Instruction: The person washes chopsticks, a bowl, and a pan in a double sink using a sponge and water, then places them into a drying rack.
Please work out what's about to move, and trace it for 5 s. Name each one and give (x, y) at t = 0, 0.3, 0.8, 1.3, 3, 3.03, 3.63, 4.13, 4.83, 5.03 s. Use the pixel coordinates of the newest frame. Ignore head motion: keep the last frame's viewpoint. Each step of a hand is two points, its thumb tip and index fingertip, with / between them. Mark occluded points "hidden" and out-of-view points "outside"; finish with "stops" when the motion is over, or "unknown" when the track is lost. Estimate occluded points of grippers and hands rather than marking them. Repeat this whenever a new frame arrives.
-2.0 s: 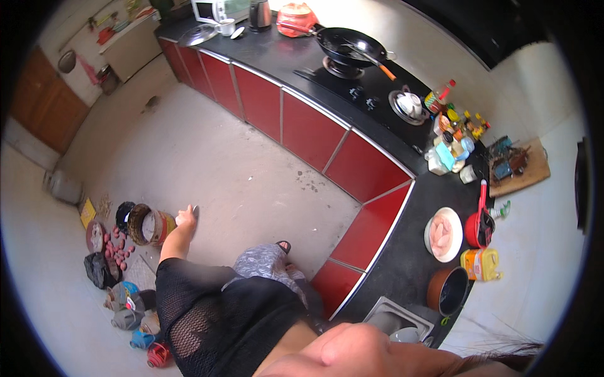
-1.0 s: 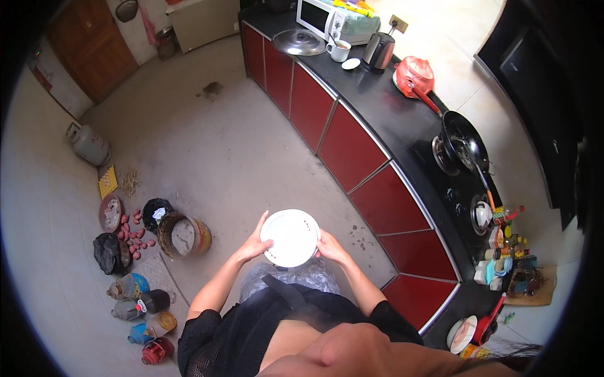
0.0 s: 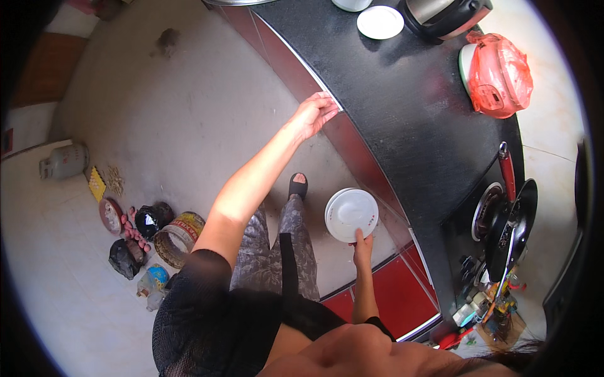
white dish with patterned rim: (354, 214) (343, 210) (326, 110) (376, 78) hidden hidden hidden hidden hidden hidden
white dish: (346, 217) (335, 209) (319, 109) (370, 80) hidden hidden hidden hidden hidden hidden
red cabinet door: (288, 71) (259, 70) (222, 86) (215, 81) (350, 215) (350, 215) hidden hidden hidden hidden
black wok with red handle: (512, 229) (512, 229) (512, 229) (512, 229) (512, 229) (512, 229) (512, 229) (516, 250) (394, 373) outside
metal spatula with wooden handle: (508, 259) (508, 259) (508, 259) (508, 259) (508, 259) (508, 259) (496, 272) (474, 336) outside outside
left hand: (330, 102)/(333, 97) (273, 124)/(273, 123) (206, 126)/(204, 126) (211, 132)/(208, 130) (474, 230)/(485, 214) (481, 222)/(495, 202) (490, 187)/(481, 182) (499, 251)/(500, 246) outside outside
right hand: (359, 230)/(358, 225) (343, 224)/(342, 220) (325, 128)/(325, 126) (373, 93)/(367, 90) (407, 307)/(407, 303) (418, 310)/(418, 306) (485, 290)/(485, 289) (441, 339)/(438, 337) outside outside

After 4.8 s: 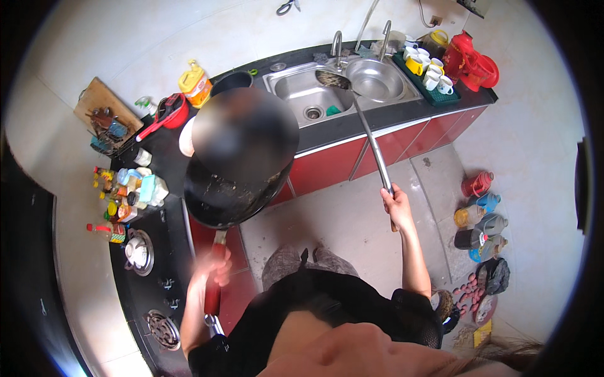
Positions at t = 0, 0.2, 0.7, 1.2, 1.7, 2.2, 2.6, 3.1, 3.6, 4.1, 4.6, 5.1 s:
black wok with red handle: (240, 165) (281, 125) (302, 81) (289, 96) (299, 98) (307, 95) (315, 98) (312, 106) stops
metal spatula with wooden handle: (372, 141) (389, 116) (353, 87) (337, 56) (337, 44) (337, 44) (337, 44) (338, 67) (323, 87) (337, 99) stops
green scouring cloth: (333, 110) (333, 110) (333, 110) (333, 110) (350, 101) (365, 93) (373, 91) stops
left hand: (223, 263)/(225, 258) (255, 195)/(254, 195) (284, 106)/(280, 107) (294, 126)/(288, 127) (320, 126)/(315, 130) (319, 118)/(313, 122) (323, 115)/(319, 118) (311, 120)/(308, 122) (292, 123)/(290, 125) (286, 118)/(279, 105) (271, 109)/(263, 105) (370, 113)/(369, 119)
right hand: (382, 190)/(385, 195) (397, 168)/(399, 174) (362, 122)/(363, 119) (352, 107)/(341, 102) (332, 130)/(328, 125) (373, 85)/(372, 83) (357, 97)/(357, 109) (356, 105)/(353, 109) (341, 108)/(332, 112) (327, 70)/(323, 64) (349, 67)/(348, 65) (348, 80)/(346, 79)

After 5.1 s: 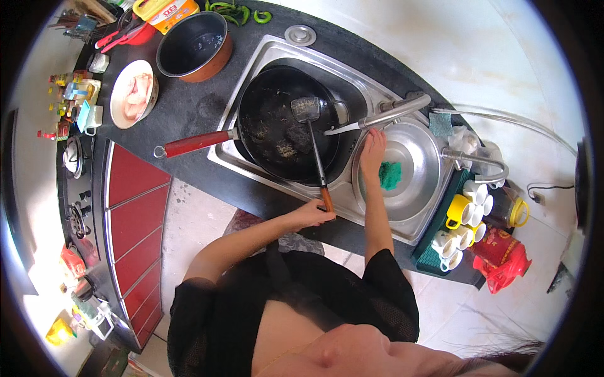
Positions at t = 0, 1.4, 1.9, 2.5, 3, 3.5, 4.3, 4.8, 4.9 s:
metal spatula with wooden handle: (317, 157) (290, 164) (288, 165) (279, 176) (277, 182) (286, 185) (276, 192) (272, 194) (272, 195)
steel wool scrubber: hidden (317, 136) (315, 138) (340, 126) (328, 121) (323, 133) (322, 125) (328, 134) (303, 148)
left hand: (332, 214)/(329, 210) (284, 180)/(281, 187) (282, 177)/(279, 185) (272, 214)/(267, 219) (264, 218)/(254, 230) (272, 216)/(270, 223) (243, 231)/(240, 222) (238, 235)/(236, 228) (238, 235)/(236, 228)
right hand: (372, 136)/(374, 130) (322, 133)/(317, 129) (320, 141)/(318, 138) (340, 130)/(340, 121) (332, 125)/(331, 119) (329, 144)/(327, 135) (325, 127)/(330, 127) (322, 140)/(325, 138) (301, 150)/(305, 148)

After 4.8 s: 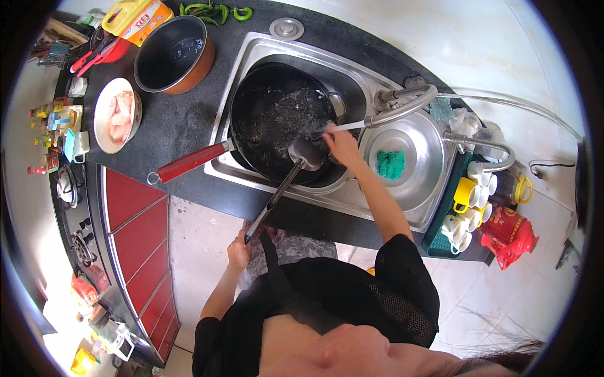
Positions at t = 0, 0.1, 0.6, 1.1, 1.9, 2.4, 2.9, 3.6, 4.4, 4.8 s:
metal spatula with wooden handle: (276, 197) (276, 198) (271, 201) (270, 199) (159, 158) (150, 106) (140, 98) (144, 87) stops
steel wool scrubber: (327, 130) (304, 149) (290, 143) (309, 143) (319, 141) (321, 148) (305, 124) (153, 3) (192, 9) (313, 137)
left hand: (247, 243)/(244, 236) (246, 243)/(243, 237) (240, 242)/(237, 235) (239, 242)/(237, 236) (133, 217)/(128, 213) (139, 156)/(134, 153) (130, 134)/(126, 130) (127, 1)/outside outside (158, 211)/(168, 168)
right hand: (322, 137)/(325, 134) (302, 151)/(305, 148) (292, 143)/(296, 140) (313, 150)/(319, 146) (319, 129)/(320, 129) (321, 134)/(322, 136) (302, 125)/(310, 121) (160, 1)/outside (205, 5)/outside (308, 151)/(306, 145)

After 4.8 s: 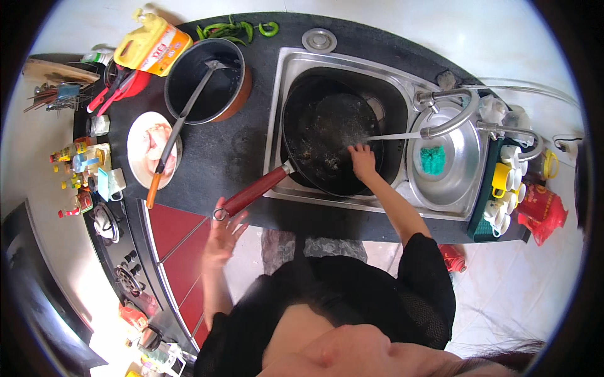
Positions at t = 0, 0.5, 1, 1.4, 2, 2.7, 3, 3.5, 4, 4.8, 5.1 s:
steel wool scrubber: (357, 143) (341, 129) (315, 147) (332, 141) (356, 106) (324, 128) (334, 126) (363, 152) (356, 103) (362, 144) (358, 141)
left hand: (232, 248)/(228, 200) (238, 208)/(240, 212) (240, 211)/(241, 211) (239, 211)/(240, 213) (240, 211)/(240, 212) (239, 210)/(239, 211) (239, 210)/(239, 212) (237, 211)/(237, 212) (236, 212)/(238, 211) (308, 202)/(316, 204) (338, 214)/(337, 213)
right hand: (355, 158)/(352, 152) (340, 140)/(336, 129) (317, 153)/(311, 141) (336, 152)/(332, 145) (343, 109)/(352, 101) (328, 138)/(322, 133) (334, 130)/(331, 127) (360, 165)/(354, 159) (349, 111)/(353, 100) (363, 151)/(362, 137) (359, 150)/(362, 135)

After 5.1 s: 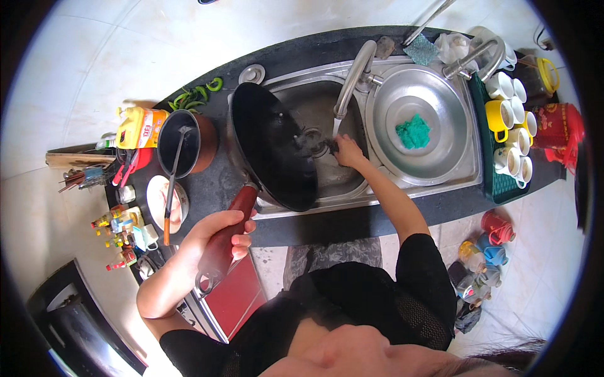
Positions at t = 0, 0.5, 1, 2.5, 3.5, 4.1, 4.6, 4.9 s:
black wok with red handle: (273, 147) (295, 148) (290, 148) stops
steel wool scrubber: (333, 146) (332, 144) (276, 139) (294, 112) (285, 152) (342, 167) (347, 175) (328, 164)
right hand: (337, 154)/(335, 139) (337, 157)/(331, 143) (281, 152)/(278, 142) (295, 122)/(296, 112) (297, 162)/(289, 155) (337, 178)/(332, 173) (345, 176)/(342, 175) (334, 163)/(329, 161)

